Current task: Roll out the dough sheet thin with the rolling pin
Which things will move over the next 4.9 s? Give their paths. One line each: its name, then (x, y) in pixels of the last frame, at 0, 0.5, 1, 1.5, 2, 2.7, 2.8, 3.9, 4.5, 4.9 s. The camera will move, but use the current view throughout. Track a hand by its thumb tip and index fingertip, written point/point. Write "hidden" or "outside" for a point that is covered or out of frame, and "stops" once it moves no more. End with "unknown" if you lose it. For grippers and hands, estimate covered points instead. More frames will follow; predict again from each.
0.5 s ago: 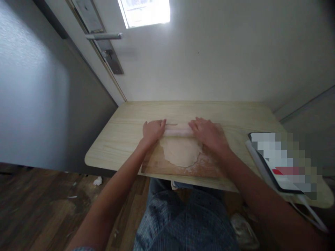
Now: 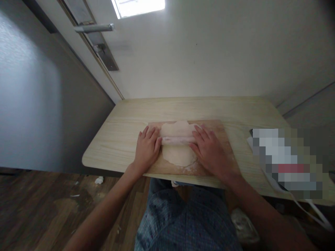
wooden rolling pin: (177, 141) (176, 130) (177, 138) (176, 128) (177, 137) (175, 142) (174, 140) (175, 135) (175, 128) (175, 132)
left hand: (161, 137)/(160, 130) (162, 119)/(159, 125) (161, 135)/(161, 129) (162, 118)/(160, 124) (160, 134)/(159, 128) (157, 146)/(156, 135) (158, 142)/(156, 133) (159, 133)/(157, 126) (161, 123)/(159, 128) (162, 137)/(158, 134)
right hand: (189, 143)/(191, 133) (188, 122)/(190, 123) (189, 140)/(189, 130) (188, 123)/(189, 121) (188, 139)/(191, 127) (190, 159)/(190, 141) (189, 152)/(190, 136) (188, 139)/(190, 128) (188, 124)/(191, 130) (187, 120)/(188, 125)

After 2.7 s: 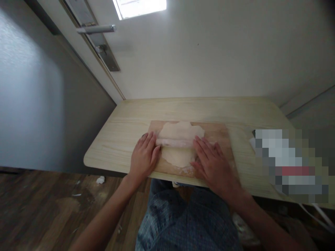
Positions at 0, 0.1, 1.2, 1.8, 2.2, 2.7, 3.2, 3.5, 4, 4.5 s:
wooden rolling pin: (176, 143) (176, 140) (177, 136) (176, 128) (176, 132) (180, 139) (186, 138) (185, 137) (185, 142) (186, 150)
left hand: (158, 147)/(157, 136) (159, 143)/(157, 133) (161, 133)/(158, 127) (162, 123)/(160, 128) (163, 138)/(159, 134) (163, 142)/(162, 136) (175, 131)/(169, 134) (170, 123)/(169, 118) (172, 131)/(168, 121) (171, 148)/(167, 136)
right hand: (191, 160)/(191, 142) (191, 153)/(192, 136) (190, 139)/(191, 129) (189, 124)/(192, 130) (188, 120)/(190, 126) (198, 142)/(195, 135) (203, 135)/(202, 133) (202, 127)/(199, 120) (204, 141)/(200, 128) (205, 159)/(204, 139)

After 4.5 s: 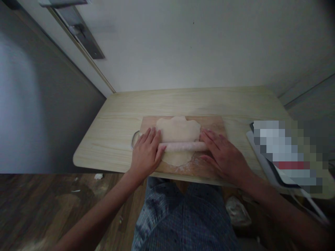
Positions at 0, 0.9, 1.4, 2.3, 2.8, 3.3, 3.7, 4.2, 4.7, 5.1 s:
wooden rolling pin: (181, 146) (181, 135) (179, 126) (179, 142) (175, 130) (180, 126) (180, 126) (187, 119) (195, 116) (194, 119)
pale dough sheet: (178, 140) (178, 140) (178, 140) (178, 140) (178, 140) (178, 140) (176, 141) (171, 127) (174, 136) (176, 139)
left hand: (165, 145)/(161, 132) (165, 124)/(161, 114) (165, 105)/(163, 113) (162, 140)/(163, 130) (138, 138)/(141, 132) (144, 130)/(147, 125) (157, 130)/(156, 127) (165, 116)/(166, 113) (189, 172)/(192, 146) (185, 133)/(181, 119)
right hand: (200, 155)/(199, 134) (196, 125)/(194, 118) (192, 109)/(192, 102) (198, 147)/(193, 137) (203, 142)/(199, 137) (208, 141)/(204, 136) (208, 140)/(206, 135) (216, 139)/(214, 133) (220, 137)/(217, 132) (216, 136)/(215, 132)

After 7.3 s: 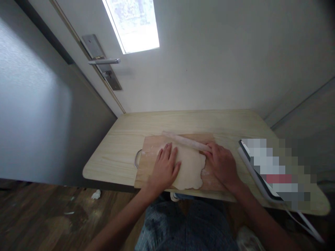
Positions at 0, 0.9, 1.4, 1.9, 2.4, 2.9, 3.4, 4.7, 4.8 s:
wooden rolling pin: (188, 142) (184, 156) (184, 146) (182, 141) (181, 138) (182, 139) (182, 140) (182, 145) (183, 145)
left hand: (179, 162)/(177, 149) (173, 161)/(168, 148) (174, 140)/(169, 132) (172, 126)/(167, 134) (169, 120)/(166, 129) (168, 127)/(165, 130) (167, 131)/(165, 134) (167, 136)/(165, 140) (168, 136)/(165, 140)
right hand: (205, 150)/(207, 148) (202, 156)/(197, 150) (194, 137)/(192, 131) (191, 126)/(192, 122) (191, 124)/(192, 122) (194, 125)/(194, 125) (195, 128)/(195, 130) (197, 136)/(197, 137) (197, 137)/(198, 138)

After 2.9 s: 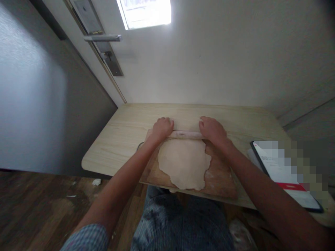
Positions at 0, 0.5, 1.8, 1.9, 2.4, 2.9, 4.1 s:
wooden rolling pin: (186, 135) (186, 136) (187, 141) (188, 141) (187, 139) (186, 135) (186, 149)
left hand: (172, 121)/(169, 124) (171, 125)/(169, 128) (172, 132)/(169, 135) (172, 132)/(169, 135) (171, 130)/(169, 133) (171, 126)/(168, 132) (173, 157)/(171, 150)
right hand: (201, 121)/(200, 121) (203, 125)/(201, 126) (205, 134)/(204, 134) (204, 134)/(204, 135) (202, 130)/(203, 134) (198, 125)/(200, 132) (204, 150)/(204, 146)

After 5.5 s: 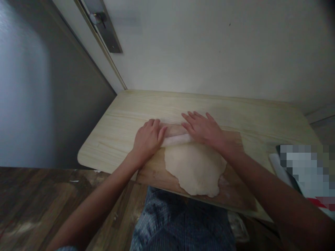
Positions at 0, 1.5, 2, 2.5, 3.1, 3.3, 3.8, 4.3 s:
wooden rolling pin: (177, 139) (181, 147) (181, 146) (179, 143) (178, 139) (177, 138) (176, 135) (175, 132)
left hand: (165, 127)/(160, 125) (167, 148)/(163, 135) (167, 146)/(163, 134) (165, 141)/(165, 132) (166, 135)/(166, 128) (166, 133)/(166, 126) (165, 129)/(165, 122) (163, 122)/(162, 121)
right hand: (183, 124)/(183, 115) (196, 138)/(191, 128) (194, 135)/(189, 126) (193, 130)/(191, 129) (190, 124)/(190, 127) (189, 122)/(190, 126) (185, 117)/(188, 121) (185, 114)/(185, 117)

